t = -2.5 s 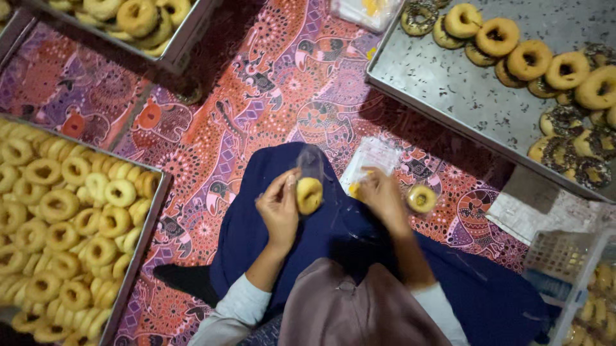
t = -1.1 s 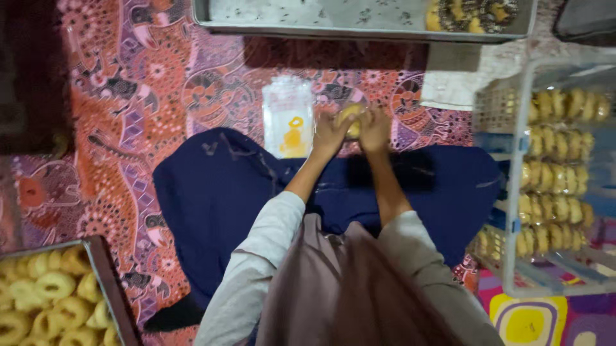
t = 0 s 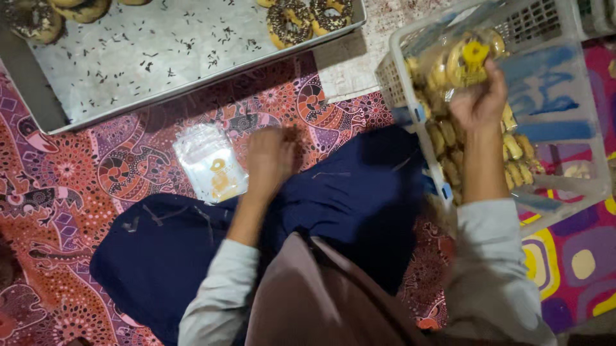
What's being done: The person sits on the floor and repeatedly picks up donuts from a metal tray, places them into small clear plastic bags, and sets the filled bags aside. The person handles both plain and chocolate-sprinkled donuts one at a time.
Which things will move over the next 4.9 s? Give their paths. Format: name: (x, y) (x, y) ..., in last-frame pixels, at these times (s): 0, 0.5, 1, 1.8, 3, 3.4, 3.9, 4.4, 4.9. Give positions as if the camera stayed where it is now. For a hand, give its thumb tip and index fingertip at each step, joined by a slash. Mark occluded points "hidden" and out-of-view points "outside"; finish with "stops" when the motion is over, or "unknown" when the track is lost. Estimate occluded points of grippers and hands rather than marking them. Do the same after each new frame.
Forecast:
bagged donut: (469, 60) (420, 77) (393, 63) stops
chocolate-sprinkled donut: (208, 72) (208, 72) (208, 72) (208, 72) (208, 72) outside (64, 152) (94, 235) (116, 295)
clear plastic bag with yellow logo: hidden hidden hidden (247, 163) (169, 131) (149, 120) (123, 126) (159, 228) (153, 260)
left hand: (293, 154)/(287, 143) (214, 174)/(212, 169) (203, 175)/(201, 174) (235, 171)/(235, 168) (109, 110)/(110, 111) (99, 112)/(113, 102) (99, 149)/(114, 112) (111, 260)/(118, 246) (125, 264)/(125, 253)
right hand: (484, 68)/(465, 50) (426, 77)/(442, 60) (329, 137)/(328, 133) (241, 150)/(243, 132) (199, 49)/(216, 22) (191, 22)/outside (122, 152)/(93, 120) (137, 245)/(131, 233) (102, 288)/(71, 286)

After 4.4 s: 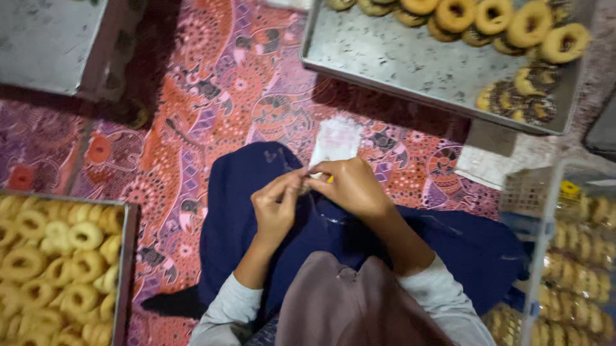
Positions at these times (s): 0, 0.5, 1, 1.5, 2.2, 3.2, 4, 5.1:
chocolate-sprinkled donut: (327, 157) (287, 205) (286, 197) (270, 174) (371, 159) (373, 167) stops
clear plastic bag with yellow logo: (313, 180) (285, 200) (281, 188) (271, 173) (370, 160) (373, 166) stops
chocolate-sprinkled donut: (498, 100) (498, 100) (498, 100) (498, 100) (498, 100) (498, 100) (453, 80) (391, 113)
clear plastic bag with yellow logo: hidden hidden hidden hidden (339, 148) (356, 136) (343, 130) (325, 110)
left hand: (297, 178)/(305, 172) (275, 187)/(279, 180) (257, 187)/(249, 174) (256, 188)/(258, 193) (343, 156)/(343, 153) (344, 116)/(342, 114) (329, 115)/(330, 112) (310, 97)/(322, 94)
right hand: (314, 181)/(312, 169) (280, 193)/(270, 176) (293, 200)/(287, 180) (299, 177)/(299, 179) (374, 144)/(384, 134) (462, 115)/(467, 118) (471, 96)/(482, 89) (392, 135)/(400, 99)

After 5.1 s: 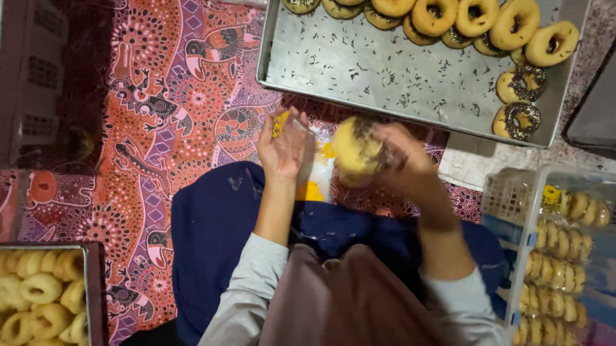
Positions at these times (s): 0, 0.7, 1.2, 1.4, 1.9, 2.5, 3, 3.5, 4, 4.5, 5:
chocolate-sprinkled donut: (358, 149) (300, 205) (206, 281) (201, 288) (209, 277) (235, 259) (238, 237) (351, 170) (351, 175) (352, 179) (352, 183)
clear plastic bag with yellow logo: (287, 130) (279, 192) (207, 267) (201, 274) (207, 270) (230, 249) (241, 236) (351, 171) (351, 174) (351, 178) (352, 181)
clear plastic bag with yellow logo: hidden hidden (310, 162) (310, 162) (310, 162) (310, 162) (310, 162) (313, 141) (301, 134) (333, 156) (301, 136)
chocolate-sprinkled donut: (521, 85) (521, 85) (521, 85) (521, 85) (521, 85) (521, 85) (521, 85) (521, 85) (521, 85) (521, 85) (497, 83)
left hand: (268, 116)/(281, 111) (310, 233)/(284, 200) (192, 252)/(207, 246) (196, 249)/(209, 243) (207, 254)/(212, 241) (204, 243)/(215, 234) (232, 247)/(230, 255) (348, 128)/(346, 118) (298, 145)/(299, 139) (326, 142)/(316, 123) (277, 113)/(300, 113)
right hand: (361, 170)/(369, 124) (309, 210)/(307, 173) (280, 219)/(284, 194) (231, 264)/(225, 252) (223, 234)/(208, 216) (248, 231)/(239, 221) (272, 228)/(273, 225) (363, 160)/(383, 148) (327, 167)/(327, 148) (359, 168)/(352, 153) (466, 104)/(514, 84)

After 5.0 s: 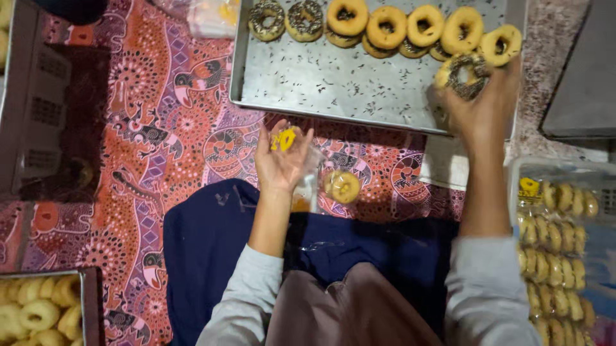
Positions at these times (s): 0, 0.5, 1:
clear plastic bag with yellow logo: (287, 146) (290, 141) (245, 251)
chocolate-sprinkled donut: (462, 76) (301, 163) (229, 274)
left hand: (260, 126)/(281, 124) (272, 141)/(293, 117) (224, 253)/(228, 248)
right hand: (438, 99)/(481, 75) (296, 174)/(306, 142) (247, 253)/(242, 243)

